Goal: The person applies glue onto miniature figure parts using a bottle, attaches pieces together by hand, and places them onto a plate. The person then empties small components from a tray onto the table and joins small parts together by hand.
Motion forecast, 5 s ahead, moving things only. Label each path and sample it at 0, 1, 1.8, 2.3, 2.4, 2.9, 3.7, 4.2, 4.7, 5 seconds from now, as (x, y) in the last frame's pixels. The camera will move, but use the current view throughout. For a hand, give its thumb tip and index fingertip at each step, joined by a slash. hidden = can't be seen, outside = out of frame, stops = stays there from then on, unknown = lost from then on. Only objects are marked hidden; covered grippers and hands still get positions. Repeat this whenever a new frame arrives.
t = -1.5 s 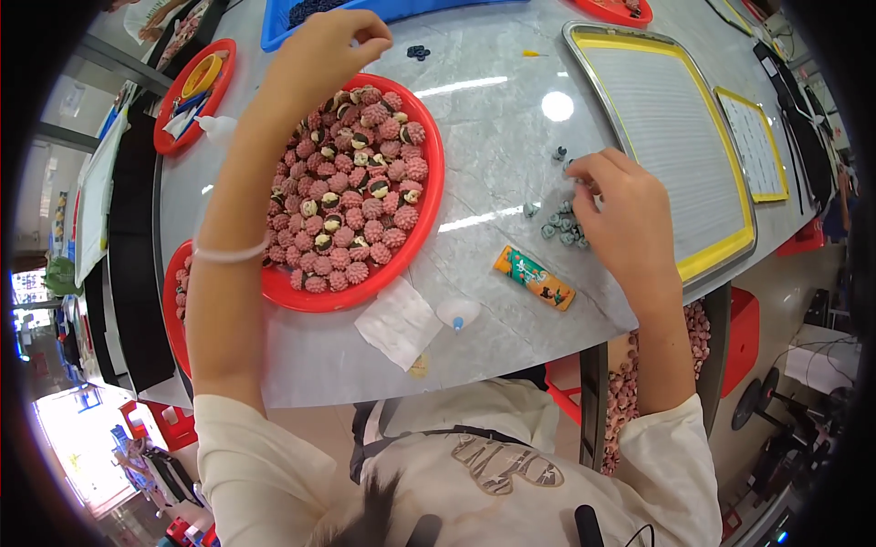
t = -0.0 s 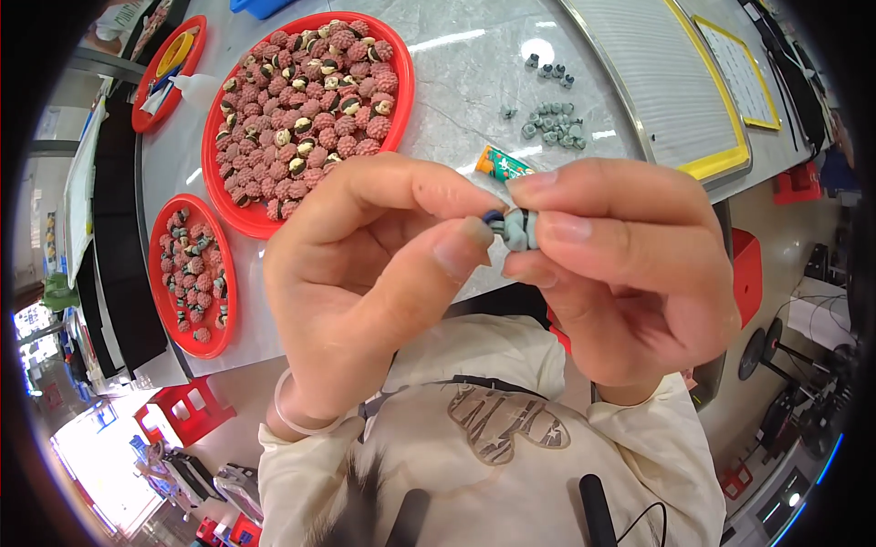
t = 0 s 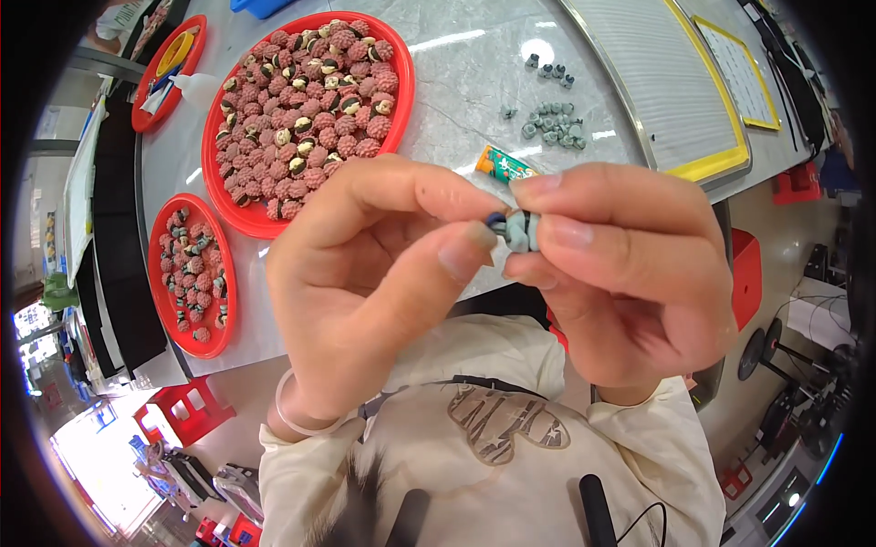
gray-green miniature figure body: (520, 231) (587, 95) (561, 111) (561, 82) stops
small dark blue disc piece: (497, 222) (591, 89) (573, 82) (563, 79) stops
gray-green miniature figure body: hidden hidden hidden (605, 114) (617, 115) (640, 122) (571, 74) (570, 108) (532, 117) (539, 128)
small dark blue disc piece: hidden hidden hidden hidden hidden hidden (554, 65) (558, 94) (545, 116) (536, 132)
left hand: (479, 234)/(456, 200) (328, 210)/(323, 183) outside outside outside outside (488, 74)/(508, 19) (521, 131)/(504, 83) (508, 109)/(492, 86) (506, 149)/(501, 98)
right hand: (531, 250)/(570, 227) (603, 102)/(596, 82) (581, 118)/(577, 110) (627, 118)/(611, 104) (634, 118)/(619, 104) (657, 129)/(645, 111) (607, 79)/(569, 36) (586, 127)/(592, 89) (537, 155)/(565, 115) (541, 154)/(576, 118)

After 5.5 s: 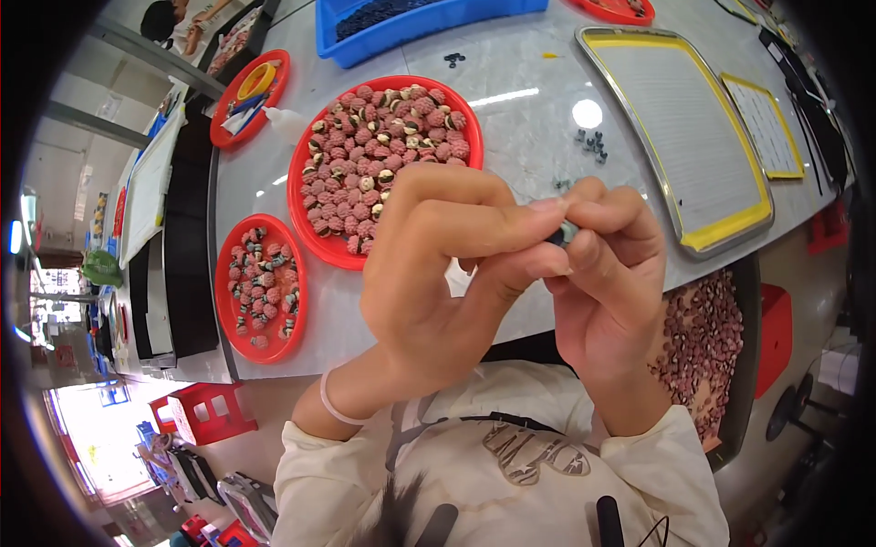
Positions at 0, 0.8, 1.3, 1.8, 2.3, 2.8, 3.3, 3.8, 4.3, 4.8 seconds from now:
gray-green miniature figure body: (567, 232) (562, 254) (626, 165) (605, 167) (599, 161) (599, 161) (599, 161) hidden hidden hidden
small dark blue disc piece: (556, 238) (553, 263) (626, 161) (605, 164) (602, 157) (602, 157) (602, 157) hidden hidden hidden
gray-green miniature figure body: hidden hidden hidden hidden hidden (600, 214) (616, 203) (547, 356) (530, 368) (526, 354)
small dark blue disc piece: hidden hidden hidden hidden hidden hidden (391, 258) (518, 347) (539, 350) (536, 342)
left hand: (570, 276)/(534, 217) (553, 296)/(525, 235) (374, 127)/(380, 110) (438, 51)/(435, 48) (455, 64)/(448, 60) (430, 55)/(422, 51) (375, 269)/(377, 246) (494, 352)/(499, 338) (500, 366)/(494, 356) (497, 353)/(494, 338)
right hand: (575, 242)/(586, 216) (583, 256)/(573, 227) (630, 169)/(626, 152) (613, 172)/(612, 157) (625, 209)/(622, 188) (609, 225)/(615, 216) (624, 218)/(620, 200) (557, 368)/(559, 332) (548, 372)/(558, 353) (546, 357)/(552, 347)

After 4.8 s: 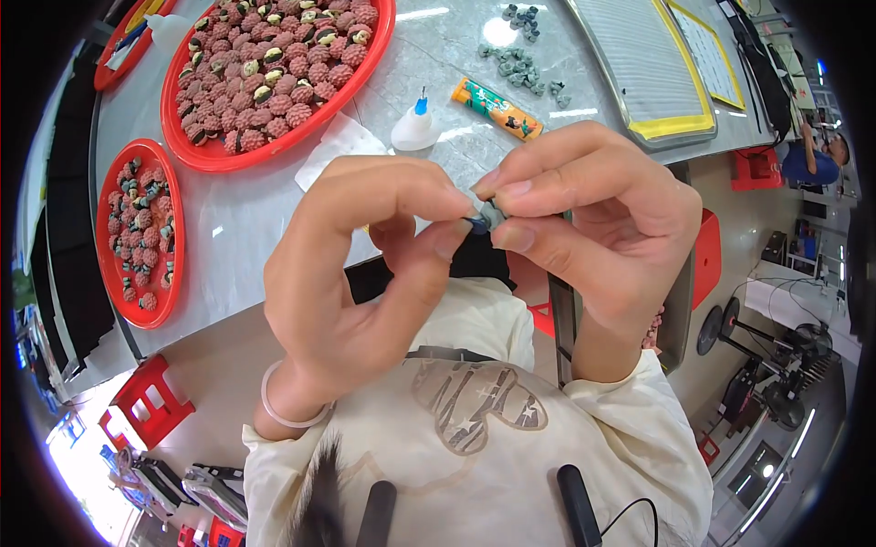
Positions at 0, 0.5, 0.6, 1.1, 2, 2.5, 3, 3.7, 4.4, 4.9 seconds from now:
gray-green miniature figure body: (489, 215) (486, 217) (488, 214) (500, 198) (533, 42) stops
small dark blue disc piece: (478, 224) (482, 245) (483, 243) (486, 238) (536, 40) stops
gray-green miniature figure body: hidden hidden hidden hidden (568, 95) (568, 95) (559, 95) (593, 111) (587, 136) (595, 74)
small dark blue disc piece: hidden hidden hidden hidden hidden hidden hidden (577, 108) (585, 144) (600, 70)
left hand: (435, 228)/(433, 194) (470, 253)/(444, 214) (473, 254)/(444, 211) (481, 219)/(456, 167) outside outside outside (565, 94)/(517, 95) (565, 171)/(559, 139) (273, 56)/(262, 25)
right hand: (511, 228)/(526, 202) (505, 234)/(509, 193) (506, 231)/(509, 190) (513, 207)/(515, 157) (581, 72)/(582, 54) (596, 93)/(595, 79) (574, 111)/(577, 92) (594, 159)/(600, 97) (593, 174)/(595, 129) (599, 86)/(592, 71)

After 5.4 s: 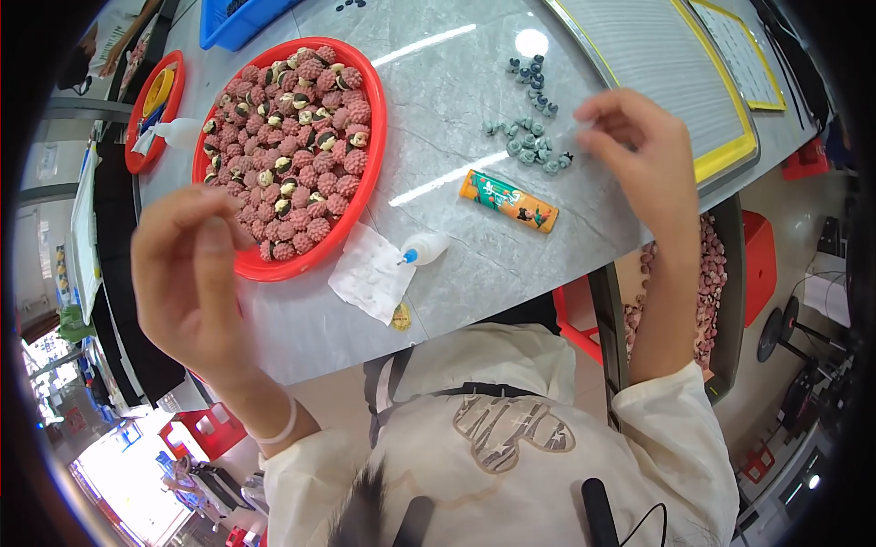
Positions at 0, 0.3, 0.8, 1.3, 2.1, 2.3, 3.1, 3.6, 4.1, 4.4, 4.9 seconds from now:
gray-green miniature figure body: hidden hidden (638, 175) (620, 201) (575, 327) (567, 333) (541, 333) hidden hidden hidden hidden
small dark blue disc piece: hidden hidden hidden (508, 128) (556, 342) (555, 345) (531, 343) hidden hidden hidden hidden
left hand: (209, 217)/(206, 187) (279, 17)/(290, 10) (342, 6)/outside (478, 119)/(483, 105) (557, 376)/(512, 296) (554, 362)/(525, 319) (515, 342)/(506, 323) (240, 306)/(219, 288) (318, 325)/(318, 313) (328, 351)/(330, 347) (416, 365)/(417, 352)
right hand: (592, 137)/(589, 118) (595, 174)/(593, 160) (652, 174)/(640, 160) (647, 208)/(621, 156) (579, 370)/(608, 321) (581, 358)/(593, 312) (544, 357)/(565, 319) (584, 147)/(580, 127) (599, 160)/(602, 142) (626, 218)/(631, 201) (641, 215)/(628, 199)

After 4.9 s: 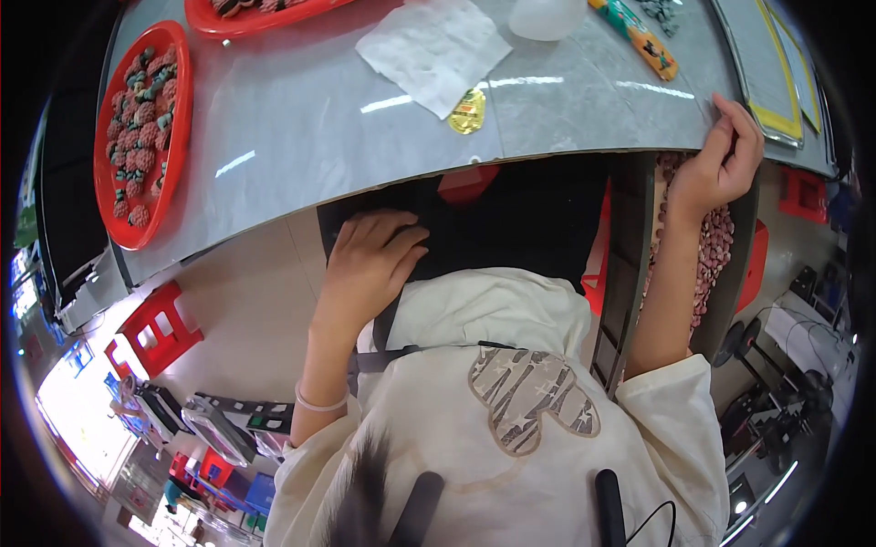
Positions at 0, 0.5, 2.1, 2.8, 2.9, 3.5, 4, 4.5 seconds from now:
gray-green miniature figure body: hidden hidden hidden (707, 50) (712, 50) (728, 165) (648, 90) (726, 26)
small dark blue disc piece: hidden hidden hidden hidden hidden (655, 153) (633, 83) (731, 25)
left hand: (413, 248)/(419, 230) (381, 254)/(381, 210) unknown
right hand: (727, 117)/(718, 97) (729, 121)/(717, 95) (701, 63)/(715, 51) (710, 59)/(721, 43) (715, 61)/(724, 46) (751, 233)/(743, 114) (683, 174)/(698, 108) (730, 37)/(728, 18)

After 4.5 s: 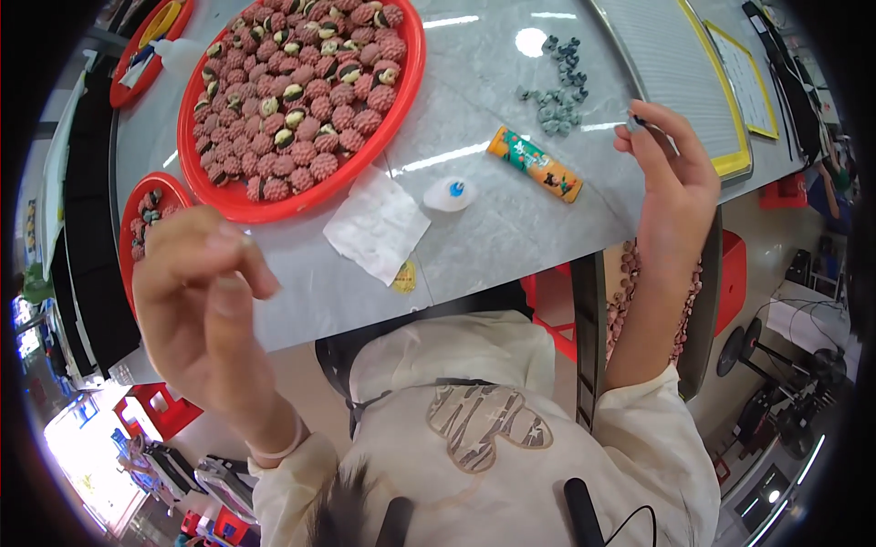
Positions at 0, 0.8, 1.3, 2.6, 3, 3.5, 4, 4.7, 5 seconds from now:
gray-green miniature figure body: hidden (565, 130) (621, 125) (512, 367) (505, 362) (601, 118) hidden hidden hidden
small dark blue disc piece: hidden hidden hidden (497, 353) (493, 363) (604, 112) hidden hidden hidden
left hand: (232, 292)/(221, 243) outside outside (463, 355)/(466, 335) (511, 389)/(461, 318) (245, 274)/(228, 214) (203, 81)/(215, 46) outside outside
right hand: (636, 136)/(638, 112) (588, 139)/(587, 118) (619, 139)/(624, 116) (514, 365)/(555, 377) (511, 367)/(542, 377) (610, 122)/(610, 106) (580, 139)/(583, 121) (621, 162)/(628, 145) (629, 162)/(638, 147)

